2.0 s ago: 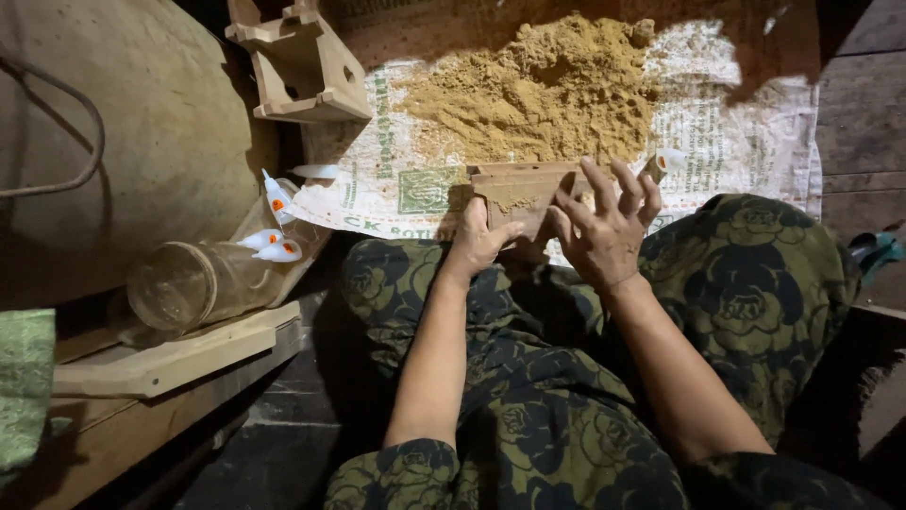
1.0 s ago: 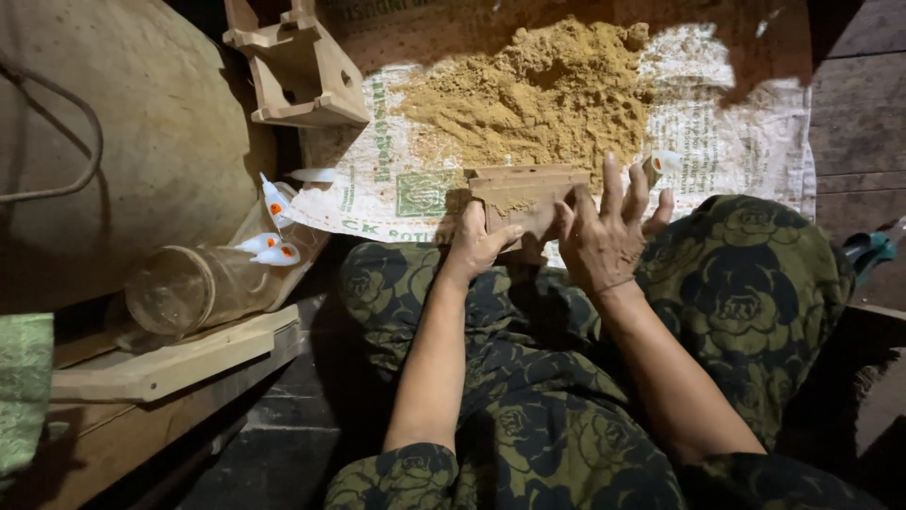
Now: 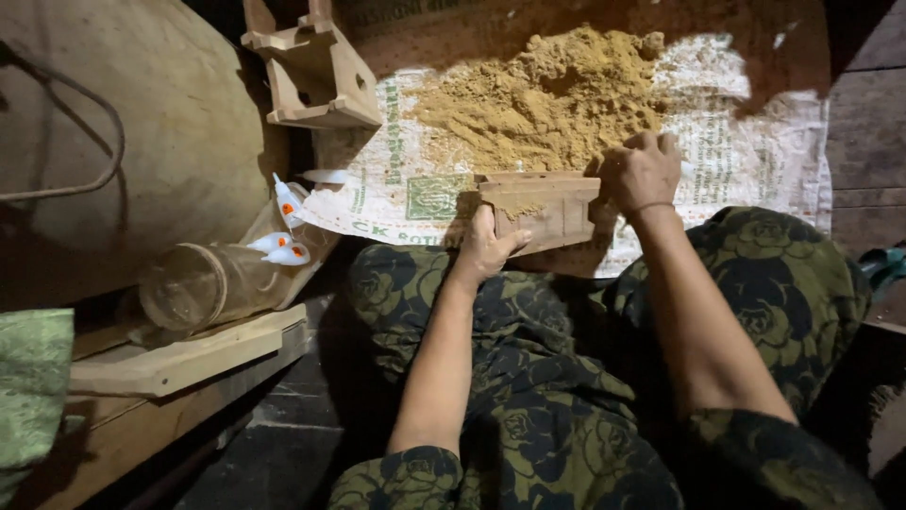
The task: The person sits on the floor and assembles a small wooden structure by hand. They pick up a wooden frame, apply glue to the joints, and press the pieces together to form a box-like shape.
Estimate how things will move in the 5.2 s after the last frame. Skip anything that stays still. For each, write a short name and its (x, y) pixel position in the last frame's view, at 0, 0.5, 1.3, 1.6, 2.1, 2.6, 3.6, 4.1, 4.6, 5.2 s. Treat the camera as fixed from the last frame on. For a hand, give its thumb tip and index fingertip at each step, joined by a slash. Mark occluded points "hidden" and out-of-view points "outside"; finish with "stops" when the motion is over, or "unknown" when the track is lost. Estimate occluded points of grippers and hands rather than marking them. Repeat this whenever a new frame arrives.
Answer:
small wooden box frame: (538, 210) (536, 210) (522, 200) (539, 209) (538, 207) (516, 201) (525, 202) (521, 201) (525, 200) (534, 207)
left hand: (520, 238)/(498, 206) (522, 238)/(502, 209) (515, 240)/(500, 219) (524, 233)/(500, 205) (523, 233)/(501, 209) (510, 231)/(507, 212) (524, 226)/(518, 198) (513, 227)/(499, 208) (515, 230)/(503, 220) (524, 237)/(502, 215)
right hand: (603, 166)/(603, 162) (592, 154)/(594, 167) (507, 208)/(501, 195) (613, 156)/(613, 144) (596, 169)/(595, 162) (519, 185)/(523, 188) (492, 226)/(485, 199) (484, 227)/(473, 200) (498, 220)/(490, 193) (573, 210)/(591, 178)

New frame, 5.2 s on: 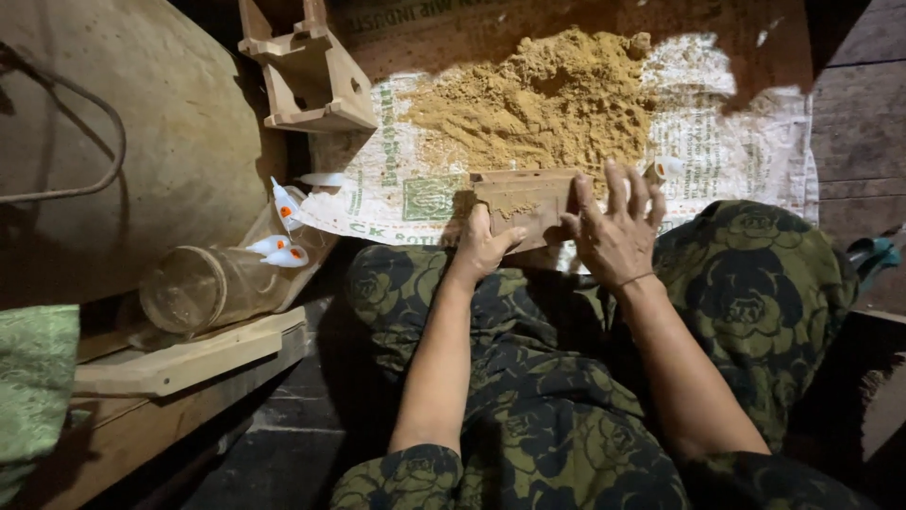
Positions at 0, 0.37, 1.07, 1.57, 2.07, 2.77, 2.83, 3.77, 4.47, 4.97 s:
small white glue bottle: (667, 169) (667, 169) (667, 169) (671, 173) (593, 202) (503, 222) (501, 221) (490, 223) (488, 221) (497, 218)
left hand: (520, 236)/(498, 215) (520, 235)/(500, 220) (519, 236)/(497, 217) (524, 240)/(498, 226) (534, 240)/(506, 212) (509, 229)/(502, 246) (511, 215)/(506, 235) (541, 236)/(519, 227) (541, 233)/(520, 224) (533, 239)/(512, 223)
right hand: (567, 208)/(583, 177) (535, 212)/(544, 183) (583, 200)/(585, 187) (654, 170)/(700, 154) (584, 210)/(597, 187) (514, 230)/(517, 216) (512, 231)/(514, 215) (510, 227)/(497, 223) (512, 227)/(492, 225) (522, 230)/(503, 226)

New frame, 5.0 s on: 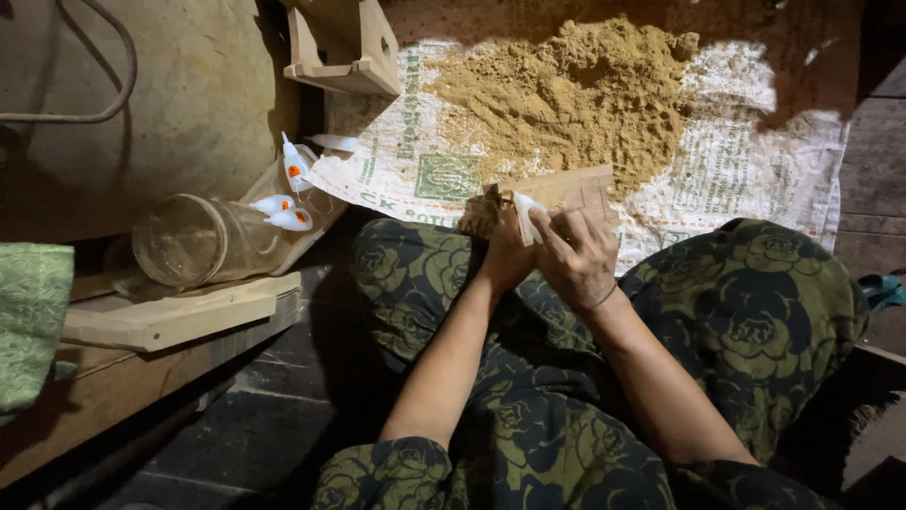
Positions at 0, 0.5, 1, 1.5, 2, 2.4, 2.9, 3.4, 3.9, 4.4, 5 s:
small wooden box frame: (558, 198) (556, 199) (551, 203) (552, 207) (553, 207) (550, 208) (554, 207) (554, 206) (555, 207) (558, 208) (497, 121)
small white glue bottle: (529, 210) (547, 208) (562, 206) (577, 204) (593, 203) (605, 201) (619, 201) (610, 200) (624, 198) (689, 182) (697, 195)
left hand: (556, 235)/(534, 215) (560, 237)/(533, 219) (563, 246)/(536, 204) (563, 245)/(541, 205) (551, 247)/(536, 207) (550, 247)/(533, 201) (558, 249)/(538, 204) (554, 248)/(535, 203) (557, 247)/(538, 202) (553, 245)/(532, 199) (520, 186)/(504, 170)
right hand: (549, 225)/(532, 218) (556, 229)/(552, 215) (579, 225)/(566, 211) (591, 216)/(580, 206) (603, 214)/(592, 201) (615, 210)/(608, 200) (625, 205)/(623, 195) (617, 205)/(612, 195) (632, 202)/(627, 193) (678, 188)/(703, 183) (685, 189)/(705, 197)

